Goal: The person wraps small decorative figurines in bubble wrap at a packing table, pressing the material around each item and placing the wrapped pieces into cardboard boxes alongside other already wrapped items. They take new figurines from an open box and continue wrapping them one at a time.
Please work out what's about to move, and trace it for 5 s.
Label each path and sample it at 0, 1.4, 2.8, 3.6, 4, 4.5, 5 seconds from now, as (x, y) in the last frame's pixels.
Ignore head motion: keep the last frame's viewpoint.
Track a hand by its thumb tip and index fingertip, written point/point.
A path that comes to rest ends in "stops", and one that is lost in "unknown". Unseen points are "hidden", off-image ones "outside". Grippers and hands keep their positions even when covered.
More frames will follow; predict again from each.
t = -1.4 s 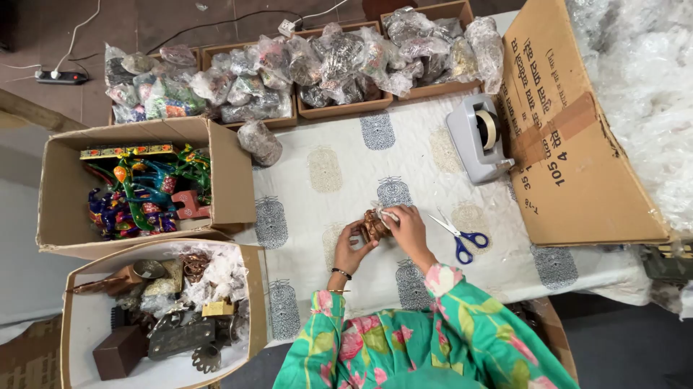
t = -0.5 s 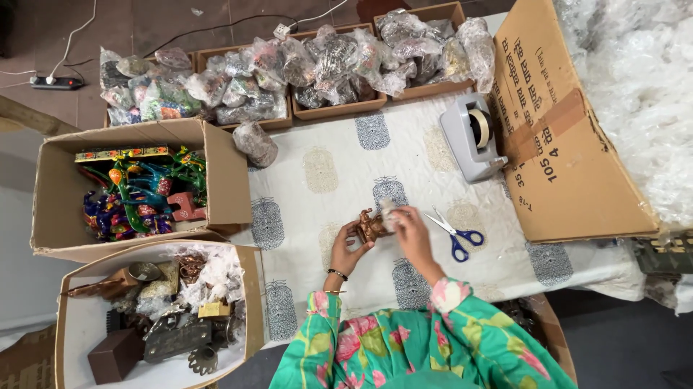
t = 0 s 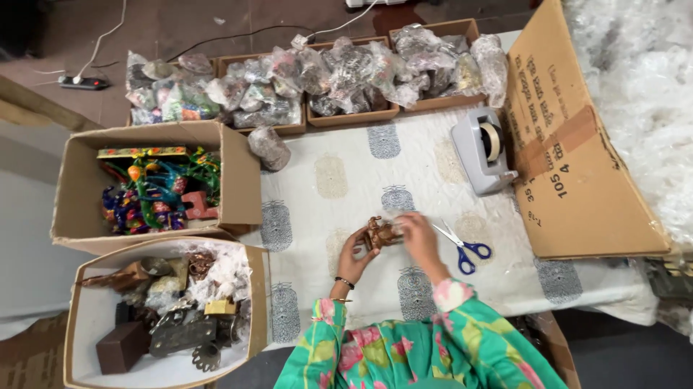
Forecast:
small white cloth: (397, 228) (378, 222) (364, 227) (372, 246) (392, 229) (394, 242) (391, 239)
left hand: (379, 251)/(366, 227) (374, 242)/(361, 217) (372, 246)/(363, 223) (364, 246)/(363, 216) (371, 248)/(362, 217) stops
right hand: (407, 230)/(397, 222) (385, 226)/(378, 219) (368, 232)/(362, 223) (386, 262)/(371, 254) (404, 236)/(402, 229) (394, 252)/(392, 247) (392, 251)/(387, 243)

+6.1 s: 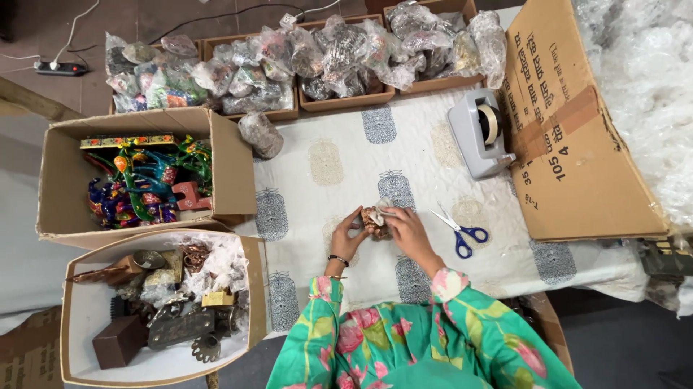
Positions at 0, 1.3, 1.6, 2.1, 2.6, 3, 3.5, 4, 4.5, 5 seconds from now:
small white cloth: (378, 214) (394, 214) (403, 206) (395, 216) (365, 212) (360, 214) (370, 201) (401, 204) (414, 217) (395, 214)
right hand: (389, 225)/(383, 216) (393, 216)/(390, 210) (396, 204)/(396, 202) (396, 220)/(395, 214) (371, 213)/(364, 208) (369, 215)/(365, 208) (372, 198)/(370, 194) (412, 214)/(402, 205) (421, 230)/(414, 228) (398, 221)/(393, 212)

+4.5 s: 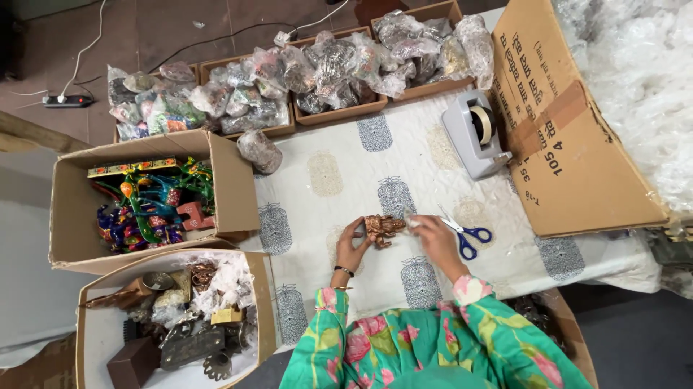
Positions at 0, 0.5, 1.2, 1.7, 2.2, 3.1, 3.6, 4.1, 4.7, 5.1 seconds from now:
copper-colored figurine: (382, 229) (378, 229) (382, 230) (384, 230) (380, 232) (387, 226) (386, 228) (391, 240) (392, 240) (386, 232)
small white cloth: (413, 223) (393, 221) (399, 214) (403, 215) (382, 218) (376, 237) (388, 220) (388, 216) (395, 218) (375, 216)
left hand: (375, 238)/(361, 216) (374, 238)/(360, 217) (374, 239)/(361, 218) (376, 238)/(364, 219) (376, 238)/(363, 218) (362, 242)/(365, 219) (360, 242)/(357, 214) (376, 244)/(371, 234) (377, 246)/(367, 233) (379, 246)/(371, 243)
right hand: (421, 235)/(414, 233) (397, 227)/(392, 219) (400, 212)/(398, 209) (398, 214)/(398, 207) (390, 218)/(379, 210) (385, 258)/(375, 242) (394, 225)/(392, 211) (388, 224)/(393, 209) (396, 220)/(396, 215) (379, 212)/(379, 207)

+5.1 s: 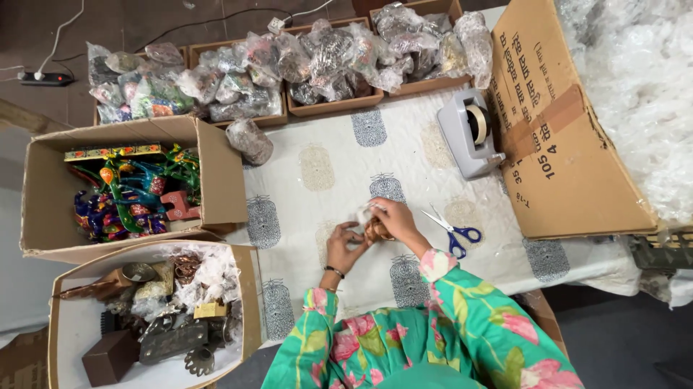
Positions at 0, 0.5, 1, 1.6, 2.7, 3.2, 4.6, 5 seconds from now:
copper-colored figurine: (377, 229) (375, 224) (378, 224) (375, 223) (374, 227) (370, 226) (361, 228) (353, 227)
small white cloth: (366, 213) (380, 225) (396, 211) (376, 235) (391, 231) (384, 228) (400, 212) (365, 226)
left hand: (370, 243)/(361, 240) (379, 242)/(352, 219) (377, 244)/(364, 217) (375, 244)/(365, 216) (380, 246)/(366, 218) (378, 246)/(363, 218) (364, 245)/(348, 217) (359, 242)/(345, 215)
right hand: (371, 209)/(370, 204) (389, 223)/(382, 215) (406, 220)/(399, 210) (384, 234)/(377, 226) (399, 241)/(396, 237) (388, 232)/(386, 224) (409, 222)/(406, 216) (375, 237)/(365, 227)

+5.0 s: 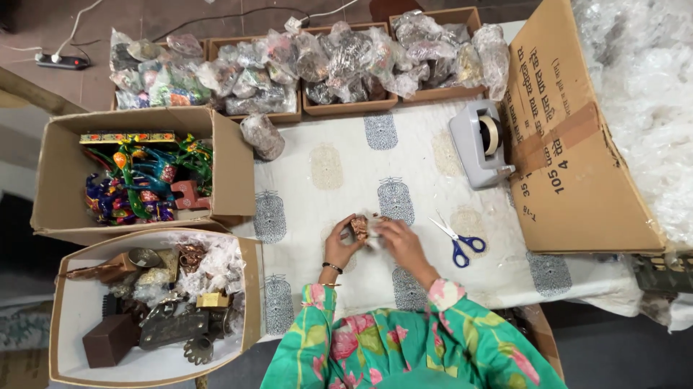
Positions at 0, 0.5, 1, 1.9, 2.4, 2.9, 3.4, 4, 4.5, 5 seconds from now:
small white cloth: (374, 226) (367, 224) (353, 226) (349, 219) (356, 223) (356, 228) (381, 228) (374, 230) (360, 227) (364, 218)
left hand: (366, 242)/(353, 215) (367, 243)/(354, 214) (367, 241)/(353, 217) (368, 242)/(339, 207) (366, 244)/(340, 209) (366, 245)/(347, 214) (367, 243)/(354, 216) stops
right hand: (383, 238)/(374, 227) (378, 231)/(370, 221) (365, 229)/(357, 222) (353, 219)/(354, 213) (361, 225)/(357, 218) (368, 235)/(361, 227) (390, 237)/(379, 235) (383, 234)/(376, 227) (367, 231)/(365, 225) (370, 217)/(368, 214)

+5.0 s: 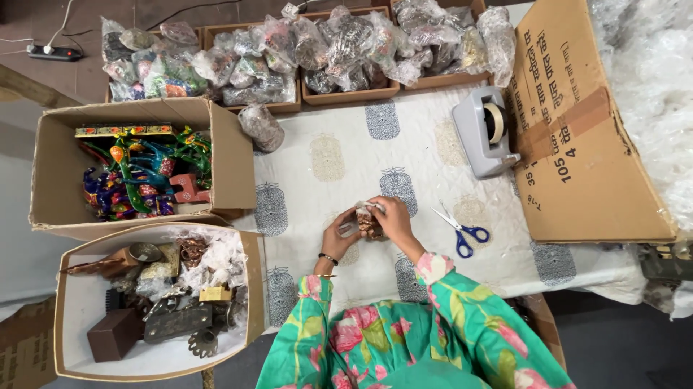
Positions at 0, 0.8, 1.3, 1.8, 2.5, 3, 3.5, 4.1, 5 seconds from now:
copper-colored figurine: (368, 225) (367, 221) (373, 217) (374, 217) (369, 220) (374, 221) (378, 219) (374, 222) (397, 244)
small white cloth: (365, 209) (374, 215) (395, 198) (395, 198) (380, 210) (394, 206) (402, 208) (388, 221) (389, 198)
left hand: (366, 234)/(355, 208) (369, 232)/(352, 209) (368, 234)/(352, 210) (366, 234)/(353, 206) (363, 233)/(354, 205) (363, 234)/(354, 206) (370, 237)/(358, 207) (376, 241)/(363, 212) (375, 235)/(378, 235)
right hand: (371, 208)/(369, 204) (387, 216)/(379, 204) (405, 206)/(399, 193) (405, 204)/(399, 193) (385, 216)/(380, 204) (401, 212)/(397, 200) (412, 217)/(408, 204) (390, 227)/(385, 219) (383, 205)/(390, 196)

